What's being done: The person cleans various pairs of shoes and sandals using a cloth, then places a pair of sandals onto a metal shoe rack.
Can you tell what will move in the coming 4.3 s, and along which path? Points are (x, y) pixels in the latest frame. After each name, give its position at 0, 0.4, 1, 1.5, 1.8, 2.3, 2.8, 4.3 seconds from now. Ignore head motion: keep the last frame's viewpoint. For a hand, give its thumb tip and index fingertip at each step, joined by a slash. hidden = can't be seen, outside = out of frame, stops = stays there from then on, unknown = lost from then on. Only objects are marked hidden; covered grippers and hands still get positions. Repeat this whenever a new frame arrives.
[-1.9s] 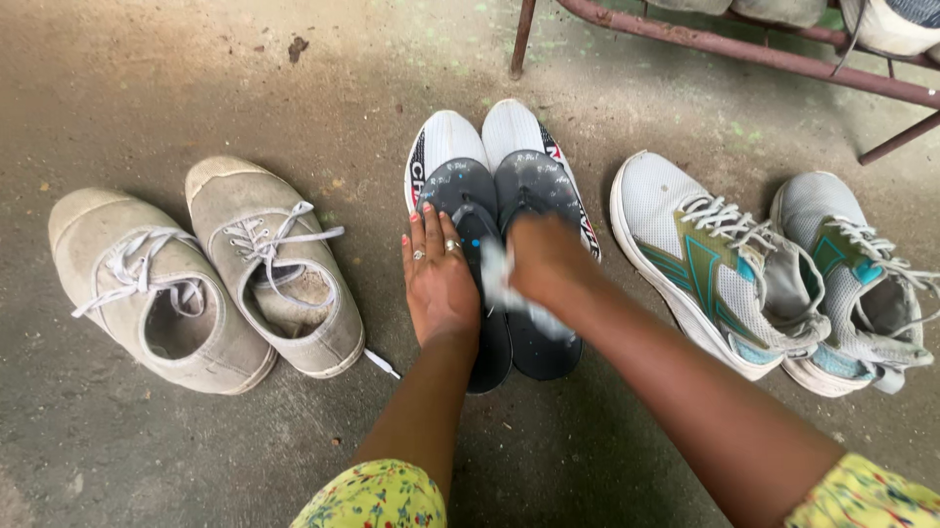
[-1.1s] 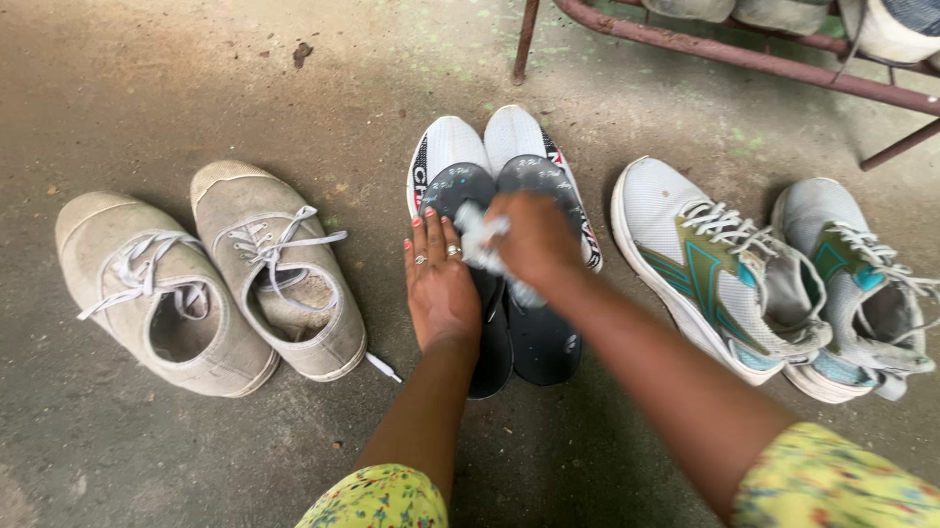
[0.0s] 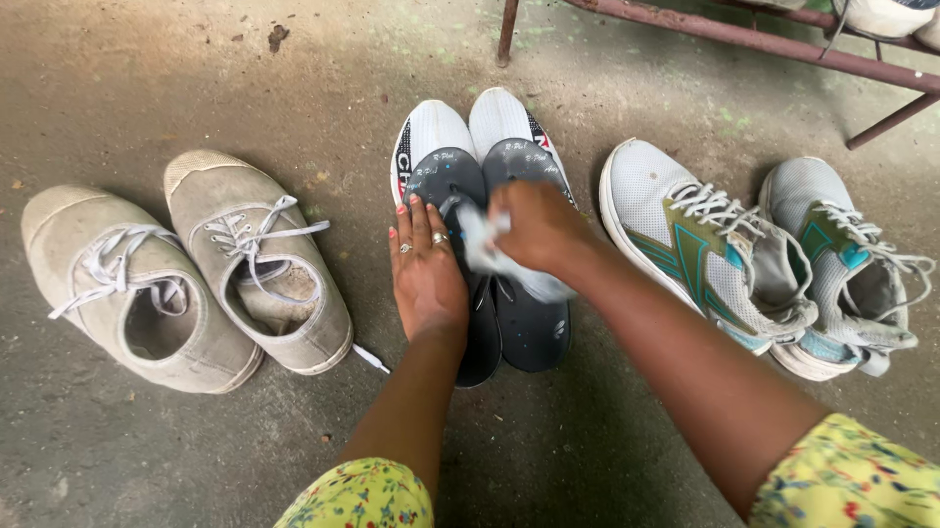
crumpled white cloth: (489, 249) (504, 289) (485, 251) (511, 287) (478, 247) (477, 240) (470, 234) (478, 243)
right hand: (498, 268)/(501, 243) (498, 265)/(505, 245) (494, 257)/(497, 236) (500, 288)/(508, 268) (492, 235)/(487, 222) (494, 243)/(495, 224) (478, 230)/(482, 209) (485, 231)/(483, 213)

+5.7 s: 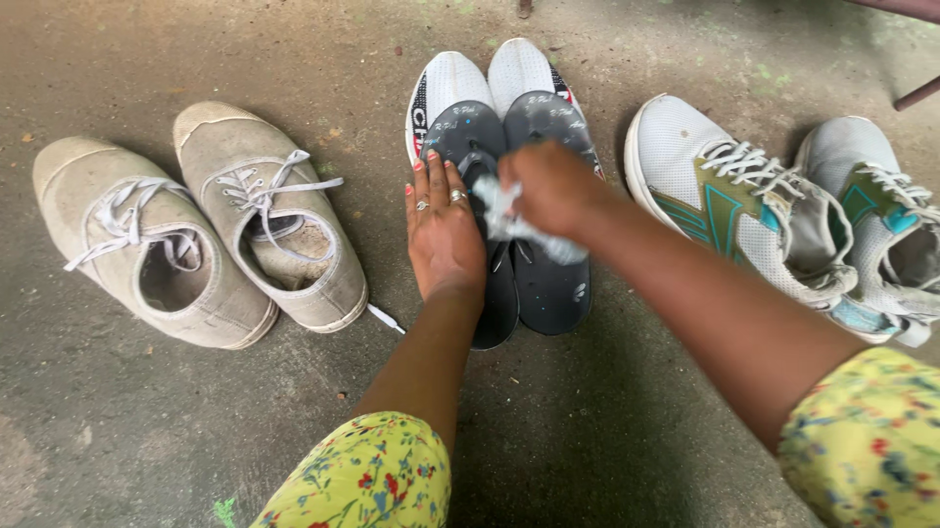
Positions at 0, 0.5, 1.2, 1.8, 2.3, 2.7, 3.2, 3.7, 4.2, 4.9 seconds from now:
crumpled white cloth: (507, 220) (509, 241) (495, 200) (504, 222) (494, 197) (497, 199) (496, 204) (516, 229) (497, 196) (510, 148)
left hand: (449, 205)/(444, 159) (451, 201)/(442, 159) (451, 192)/(444, 150) (447, 201)/(443, 159) (446, 204)/(442, 159) (447, 207)/(445, 161) (449, 203)/(444, 160) (450, 206)/(444, 160) (450, 204)/(446, 159) (520, 180)/(504, 128)
right hand: (517, 201)/(507, 178) (519, 220)/(515, 196) (508, 188)/(502, 171) (517, 221)/(512, 200) (513, 192)/(509, 185) (519, 212)/(516, 195) (506, 202)/(508, 182) (520, 208)/(515, 189) (510, 206)/(517, 183) (531, 144)/(521, 136)

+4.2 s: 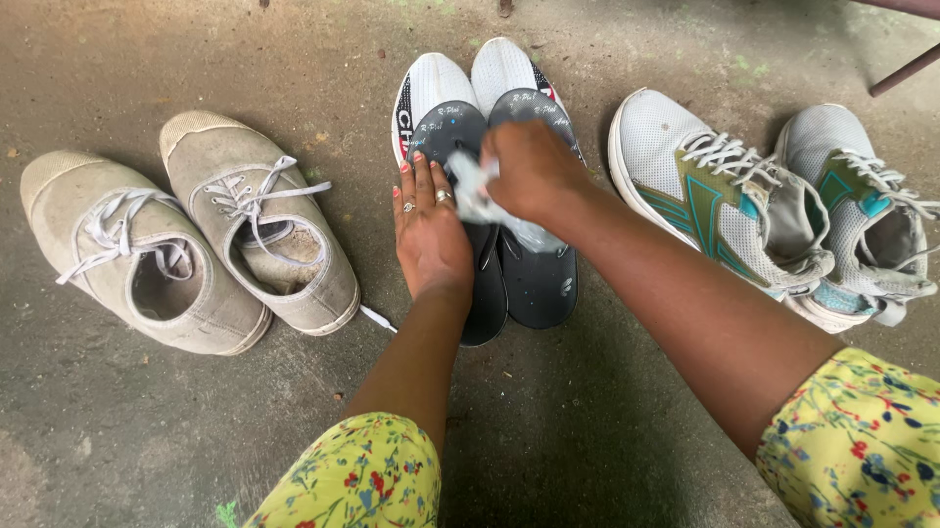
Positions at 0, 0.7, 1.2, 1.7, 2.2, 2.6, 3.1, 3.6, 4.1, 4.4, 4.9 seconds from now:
crumpled white cloth: (480, 198) (490, 150) (454, 164) (471, 208) (450, 223) (448, 248) (448, 229) (440, 240) (446, 217) (458, 251) (452, 281)
black flip-flop with blue dots: (466, 223) (464, 242) stops
left hand: (435, 207)/(430, 163) (499, 181)/(483, 131) (449, 179)/(428, 156) (462, 205)/(456, 191) (415, 215)/(414, 205) (418, 225)/(409, 210) (428, 211)/(407, 201) (425, 219)/(410, 221) (429, 217)/(414, 219) (428, 213)/(411, 196) (428, 211)/(414, 195)
right hand: (493, 206)/(499, 184) (511, 145)/(501, 138) (466, 190)/(456, 124) (491, 206)/(479, 193) (465, 232)/(443, 220) (475, 272)/(443, 257) (468, 255)/(452, 243) (457, 267)/(460, 267) (453, 229)/(459, 232) (491, 290)/(461, 270) (485, 316)/(451, 293)

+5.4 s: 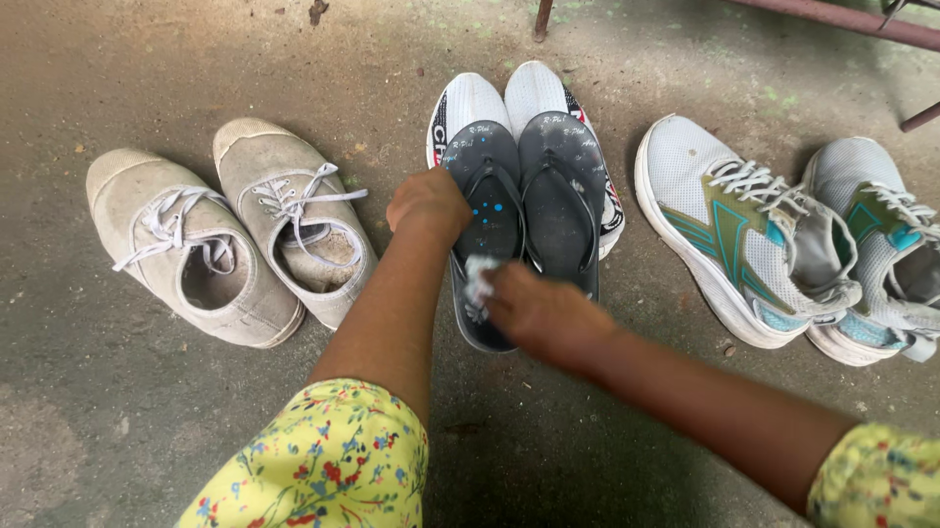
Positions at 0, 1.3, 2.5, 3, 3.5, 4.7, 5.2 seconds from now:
crumpled white cloth: (479, 279) (489, 215) (488, 209) (487, 211) (492, 250) (482, 216) (492, 235)
right hand: (513, 314)/(475, 288) (511, 257)/(499, 245) (498, 246)/(499, 239) (506, 253)/(503, 243) (520, 288)/(504, 270) (499, 258)/(493, 245) (523, 272)/(510, 262)

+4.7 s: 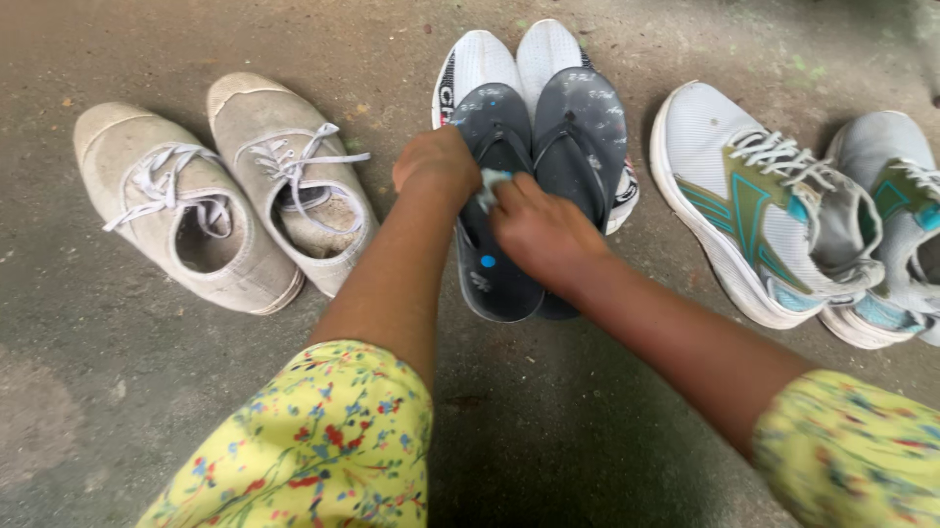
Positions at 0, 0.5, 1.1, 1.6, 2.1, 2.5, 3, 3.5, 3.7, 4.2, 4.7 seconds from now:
crumpled white cloth: (492, 186) (502, 206) (503, 184) (504, 217) (500, 236) (480, 208) (482, 205) (484, 192) (501, 243) (492, 226) (487, 213)
right hand: (508, 231)/(502, 217) (532, 245)/(519, 234) (521, 232)/(519, 221) (531, 260)/(518, 241) (524, 277)/(507, 255) (491, 259)/(495, 253) (498, 248)/(500, 239) (496, 224)/(501, 217) (532, 283)/(508, 259) (517, 272)/(503, 253) (506, 257)/(502, 240)

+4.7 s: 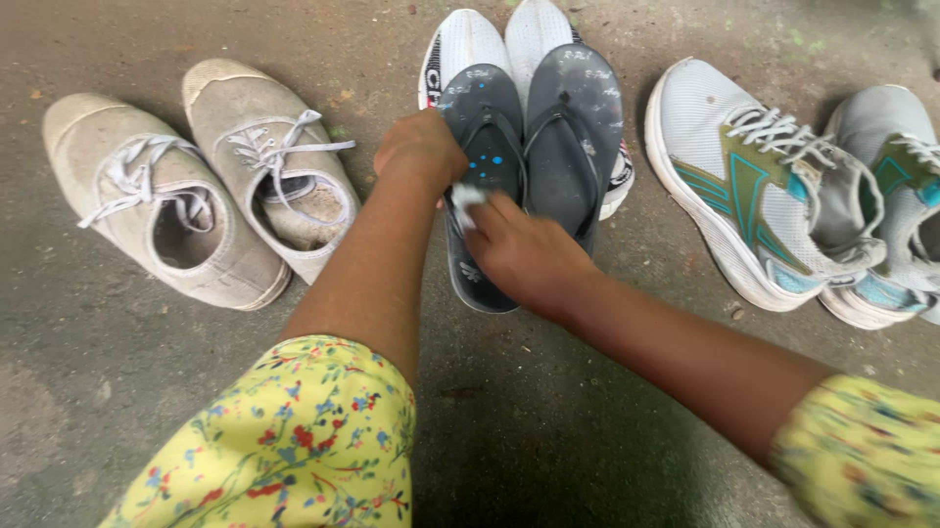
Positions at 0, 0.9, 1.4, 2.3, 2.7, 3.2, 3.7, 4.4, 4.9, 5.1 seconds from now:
crumpled white cloth: (466, 202) (486, 164) (493, 205) (468, 197) (480, 163) (490, 201) (491, 219) (488, 181) (492, 232) (480, 170)
right hand: (487, 247)/(482, 229) (508, 210)/(510, 199) (536, 243)/(507, 228) (492, 245)/(480, 228) (499, 208)/(491, 194) (523, 236)/(501, 222) (526, 253)/(512, 238) (512, 214)/(500, 198) (523, 257)/(503, 237) (499, 206)/(487, 193)

